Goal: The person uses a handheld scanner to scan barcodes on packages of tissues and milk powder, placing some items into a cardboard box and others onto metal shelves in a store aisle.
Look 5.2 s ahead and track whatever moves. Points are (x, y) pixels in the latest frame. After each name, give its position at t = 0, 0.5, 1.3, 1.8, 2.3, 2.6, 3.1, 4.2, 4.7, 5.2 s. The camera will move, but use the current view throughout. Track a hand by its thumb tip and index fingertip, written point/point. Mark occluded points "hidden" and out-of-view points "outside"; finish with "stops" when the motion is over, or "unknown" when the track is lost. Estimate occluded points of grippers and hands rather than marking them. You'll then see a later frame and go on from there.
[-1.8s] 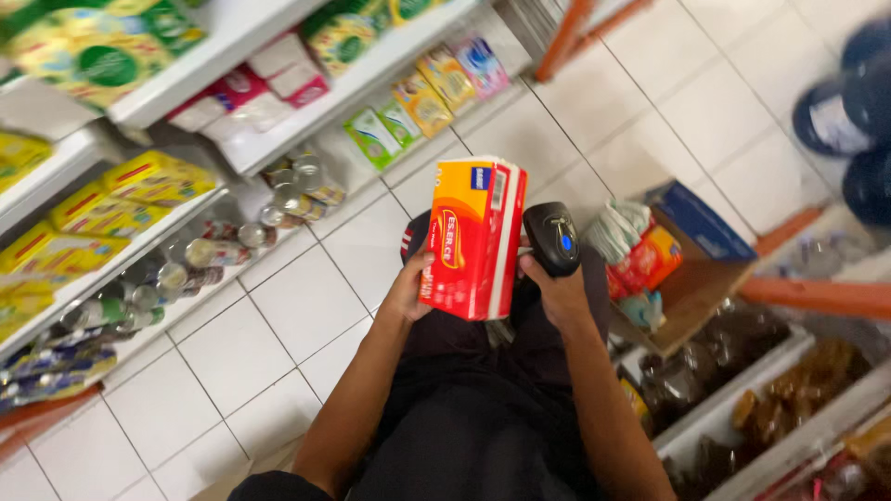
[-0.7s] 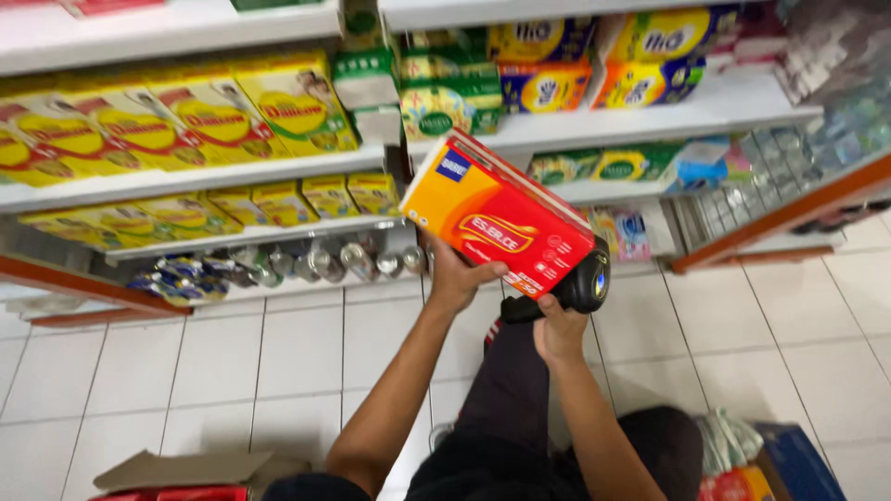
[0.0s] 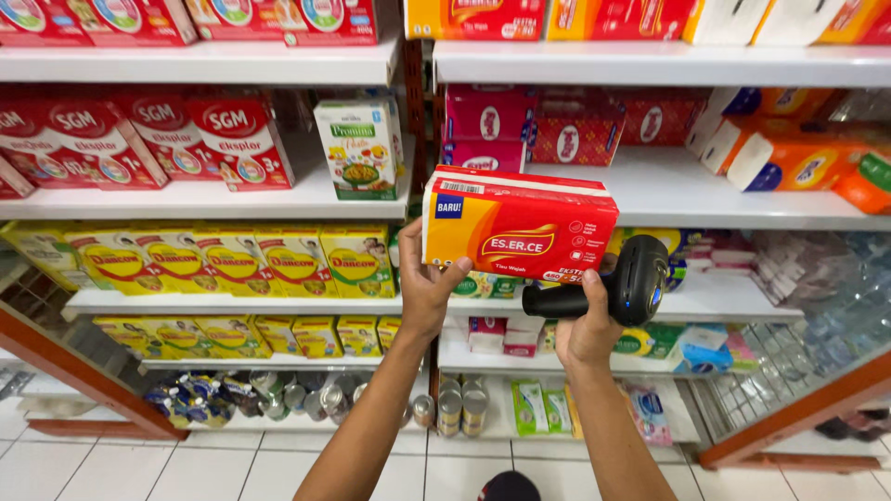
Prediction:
black handheld barcode scanner: (626, 284) (595, 112) (538, 10) (517, 31) (570, 122) (660, 282) outside outside outside outside
red and orange tissue pack: (518, 227) (494, 66) outside outside outside hidden hidden hidden hidden hidden
left hand: (467, 258)/(432, 218) (450, 104)/(410, 73) outside outside (501, 113)/(489, 98) (614, 258)/(613, 245) outside outside outside outside
right hand: (588, 274)/(606, 255) (551, 110)/(572, 95) (509, 30)/(532, 6) (497, 49)/(516, 10) (535, 127)/(542, 122) (628, 275)/(642, 260) outside outside outside outside

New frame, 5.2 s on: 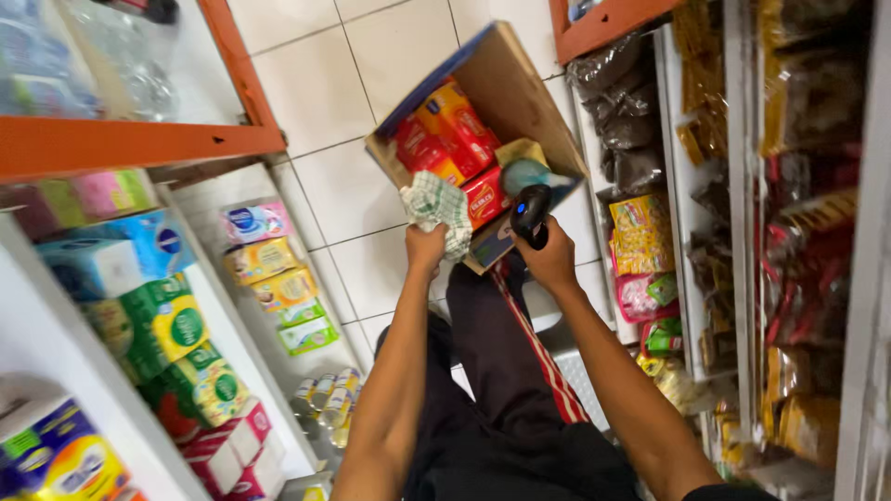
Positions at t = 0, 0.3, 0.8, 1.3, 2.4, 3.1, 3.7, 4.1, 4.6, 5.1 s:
black handheld barcode scanner: (530, 214) (528, 208) (589, 261) (640, 325) (634, 311) (663, 303) (669, 301) (673, 300) (684, 306) (630, 261)
red and orange tissue pack: (423, 153) (411, 164) (460, 175) (538, 235) (551, 253) (542, 249) (561, 232) (574, 240) (584, 237) (574, 245)
red and orange tissue pack: (458, 127) (442, 128) (499, 144) (585, 206) (619, 204) stops
green and white checked cloth: (437, 209) (431, 224) (467, 249) (523, 293) (541, 316) (627, 308) (639, 288) (642, 283) (654, 283) (613, 264)
open blue cardboard box of goods: (477, 150) (473, 177) (564, 240) (632, 289) (643, 283) (654, 241) stops
left hand: (444, 227)/(434, 225) (439, 240)/(431, 227) (470, 264)/(469, 251) (524, 303)/(522, 280) (545, 324)/(517, 314) (553, 225)/(530, 205) (552, 229)/(537, 203) (558, 241)/(553, 184) (570, 253)/(565, 183) (568, 268)/(544, 203)
right hand: (512, 234)/(531, 218) (516, 237)/(536, 218) (563, 277)/(597, 252) (618, 332)/(657, 320) (620, 335)/(644, 320) (625, 320)/(641, 304) (628, 306)/(646, 295) (632, 303)/(647, 297) (650, 305)/(665, 297) (592, 285)/(620, 266)

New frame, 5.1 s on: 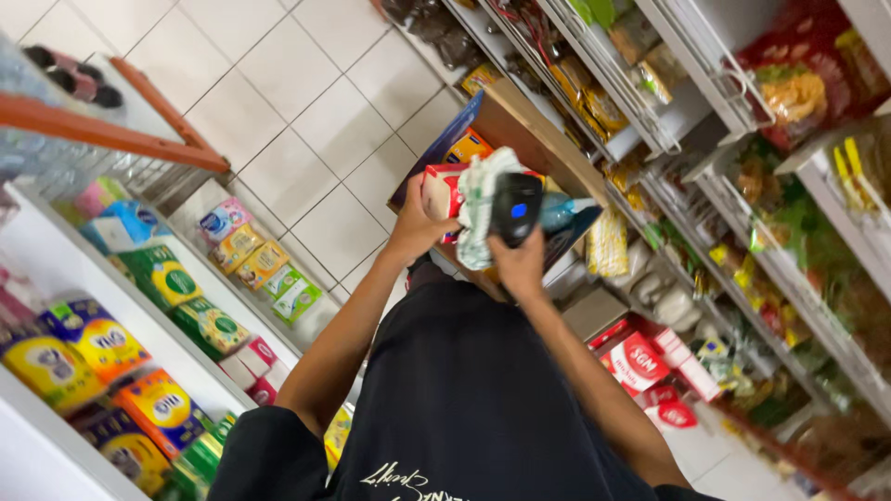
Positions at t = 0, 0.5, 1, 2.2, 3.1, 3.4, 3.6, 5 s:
black handheld barcode scanner: (515, 207) (520, 221) (519, 231) (558, 221) (590, 259) (594, 267) (596, 260) (484, 280)
red and orange tissue pack: (448, 195) (424, 283) (382, 250) (465, 254) (482, 310) (482, 301) (489, 290) (354, 341)
green and white checked cloth: (482, 202) (480, 216) (480, 207) hidden hidden (459, 290) stops
left hand: (460, 223)/(430, 174) (437, 301)/(424, 244) (374, 283)/(342, 252) (410, 265)/(400, 233) (418, 303)/(408, 277) (424, 294)/(415, 278) (430, 308)/(418, 278) (333, 349)/(307, 355)
right hand: (490, 236)/(510, 215) (494, 254)/(500, 232) (485, 253)/(495, 232) (538, 236)/(536, 223) (571, 272)/(564, 252) (569, 272)/(570, 254) (571, 266)/(568, 254) (452, 306)/(463, 282)

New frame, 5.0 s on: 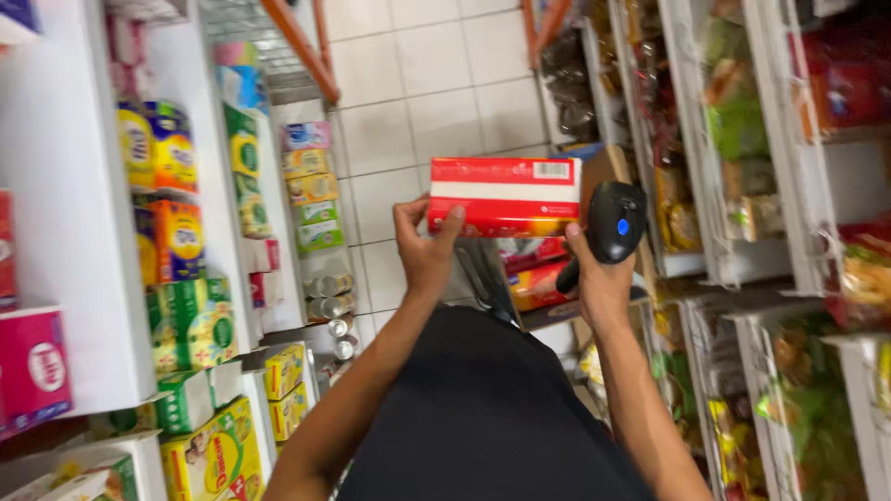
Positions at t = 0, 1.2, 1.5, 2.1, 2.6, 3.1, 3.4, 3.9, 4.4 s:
black handheld barcode scanner: (613, 225) (433, 260) (391, 304) (385, 276) (262, 258) (191, 200) (133, 152) (102, 123) outside
red and orange tissue pack: (504, 198) (326, 268) (307, 265) (259, 280) (144, 292) (89, 304) (113, 300) outside outside
left hand: (456, 210)/(428, 205) (343, 272)/(351, 255) (330, 269)/(332, 252) (279, 299)/(278, 269) (166, 300)/(211, 293) (46, 337)/(80, 274) (65, 321)/(120, 274) (6, 399)/outside outside
right hand: (573, 232)/(587, 223) (401, 282)/(407, 282) (368, 333)/(374, 328) (351, 301)/(360, 282) (239, 308)/(245, 270) (175, 251)/(167, 214) (130, 217)/(120, 178) (82, 175)/(84, 149) outside

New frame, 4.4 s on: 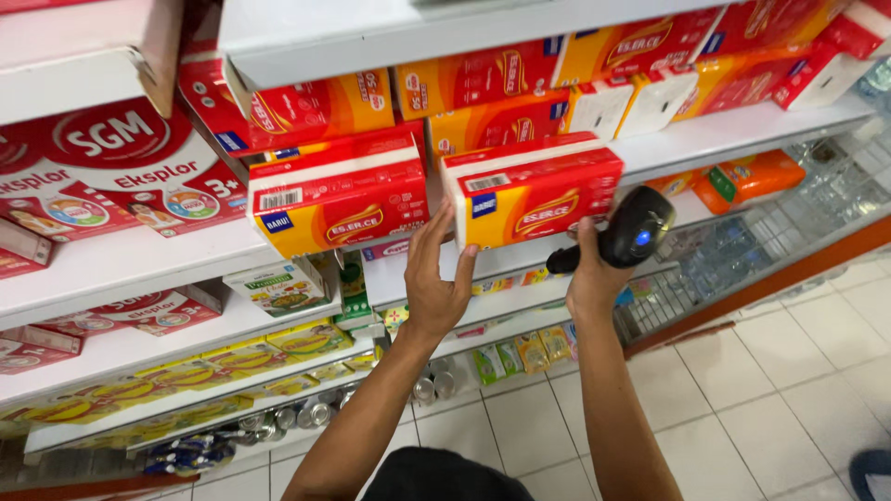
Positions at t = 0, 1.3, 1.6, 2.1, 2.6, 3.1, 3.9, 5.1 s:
black handheld barcode scanner: (631, 230) (580, 217) (625, 284) outside outside outside outside outside
red and orange tissue pack: (532, 192) (512, 162) (512, 162) hidden hidden hidden hidden hidden
left hand: (474, 247)/(451, 208) (478, 255)/(478, 224) (552, 288)/(562, 276) outside outside outside outside outside
right hand: (585, 224)/(612, 210) (546, 217)/(588, 205) (589, 279)/(606, 266) outside outside outside outside outside

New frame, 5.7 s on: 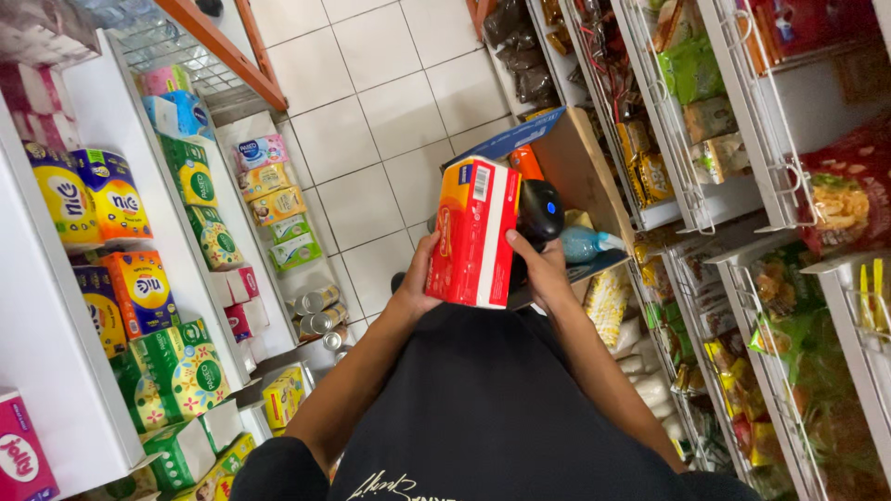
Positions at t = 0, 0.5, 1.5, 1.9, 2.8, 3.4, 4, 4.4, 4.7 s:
black handheld barcode scanner: (539, 213) (531, 234) (513, 194) (458, 207) (501, 209) (435, 225) (499, 202) (474, 231) (478, 218)
red and orange tissue pack: (473, 232) (463, 254) (428, 256) (409, 256) (436, 236) (407, 200) (417, 207) (415, 232) (406, 231)
green and white checked cloth: (482, 207) (482, 207) (482, 207) (471, 189) (459, 203) (412, 198) (468, 206) (432, 224) (449, 223)
left hand: (438, 228)/(471, 226) (462, 251)/(442, 203) (402, 243)/(414, 236) (385, 244)/(393, 241) (428, 225)/(401, 206) (396, 196)/(364, 175) (373, 196)/(406, 189) (398, 230)/(399, 211) (371, 232)/(398, 225)
right hand: (511, 237)/(515, 216) (507, 256)/(513, 241) (499, 190)/(495, 194) (455, 222)/(458, 217) (490, 242)/(480, 218) (439, 249)/(436, 193) (473, 231)/(480, 204) (448, 255)/(463, 239) (456, 244)/(459, 223)

